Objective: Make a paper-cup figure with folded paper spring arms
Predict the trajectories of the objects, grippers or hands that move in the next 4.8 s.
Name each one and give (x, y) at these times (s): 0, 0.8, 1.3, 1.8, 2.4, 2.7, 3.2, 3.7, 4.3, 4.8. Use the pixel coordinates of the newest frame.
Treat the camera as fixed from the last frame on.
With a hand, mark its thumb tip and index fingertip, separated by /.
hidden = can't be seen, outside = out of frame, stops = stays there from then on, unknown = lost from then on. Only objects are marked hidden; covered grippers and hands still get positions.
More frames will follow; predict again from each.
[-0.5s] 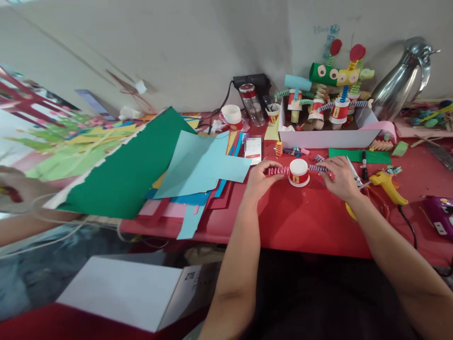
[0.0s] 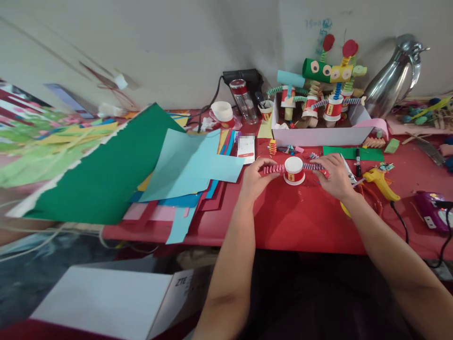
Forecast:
red and white paper cup: (294, 170) (294, 170) (294, 170) (294, 170) (293, 170) (296, 172) (305, 167) (300, 168) stops
blue and red paper spring: (314, 167) (315, 167) (318, 162) (312, 167) (316, 177) (321, 178) stops
left hand: (278, 173)/(276, 166) (277, 171)/(274, 164) (281, 163)/(280, 155) (302, 171)/(300, 167) (300, 175)/(292, 154) (303, 176)/(297, 158) (297, 173)/(292, 152) (306, 172)/(296, 151) (249, 150)/(257, 145) (279, 165)/(279, 161)
right hand: (314, 169)/(308, 164) (315, 170)/(311, 163) (314, 166)/(314, 158) (314, 168)/(311, 168) (316, 174)/(314, 173) (318, 169)/(314, 172) (319, 168)/(314, 169) (317, 171)/(309, 172) (390, 180)/(387, 172) (381, 188)/(389, 177)

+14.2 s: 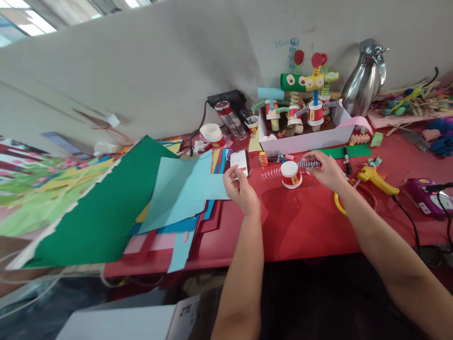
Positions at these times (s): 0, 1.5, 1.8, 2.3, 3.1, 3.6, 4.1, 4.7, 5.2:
blue and red paper spring: (309, 164) (289, 172) (289, 176) (304, 195) (305, 189) (305, 190) (305, 189) (297, 183) (294, 178)
yellow hot glue gun: (375, 178) (375, 178) (375, 178) (371, 174) (348, 198) (347, 199) (346, 197) (374, 179) (374, 179)
left hand: (236, 169)/(237, 168) (288, 179)/(285, 172) (287, 178)/(286, 172) (310, 198)/(309, 190) (311, 193)/(305, 184) (311, 193)/(304, 184) (310, 192)/(303, 184) (302, 187)/(294, 175) (299, 185)/(289, 172)
right hand: (307, 168)/(302, 160) (293, 174)/(295, 168) (296, 179)/(297, 175) (372, 180)/(375, 170) (346, 209)/(346, 215) (338, 207)/(338, 208) (338, 206)/(337, 206) (343, 178)/(340, 169) (297, 179)/(297, 175)

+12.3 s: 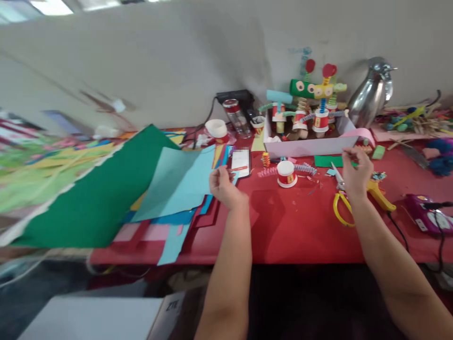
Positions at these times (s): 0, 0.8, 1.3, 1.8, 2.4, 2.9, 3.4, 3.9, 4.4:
light blue paper strip: (207, 182) (207, 182) (207, 182) (207, 182) (207, 182) (220, 197) (252, 220) (256, 218) (262, 233)
left hand: (219, 166)/(223, 170) (227, 177)/(223, 173) (209, 176)/(203, 172) (225, 205)/(228, 198) (218, 208)/(225, 200) (238, 215)/(243, 209) (270, 249)/(276, 242) (280, 255)/(280, 235) (303, 240)/(308, 234)
right hand: (343, 152)/(339, 151) (317, 168)/(313, 167) (314, 170)/(310, 170) (287, 219)/(279, 221) (294, 237)/(287, 235) (292, 238)/(286, 236) (292, 236)/(279, 226) (301, 240)/(289, 235) (321, 235)/(309, 231)

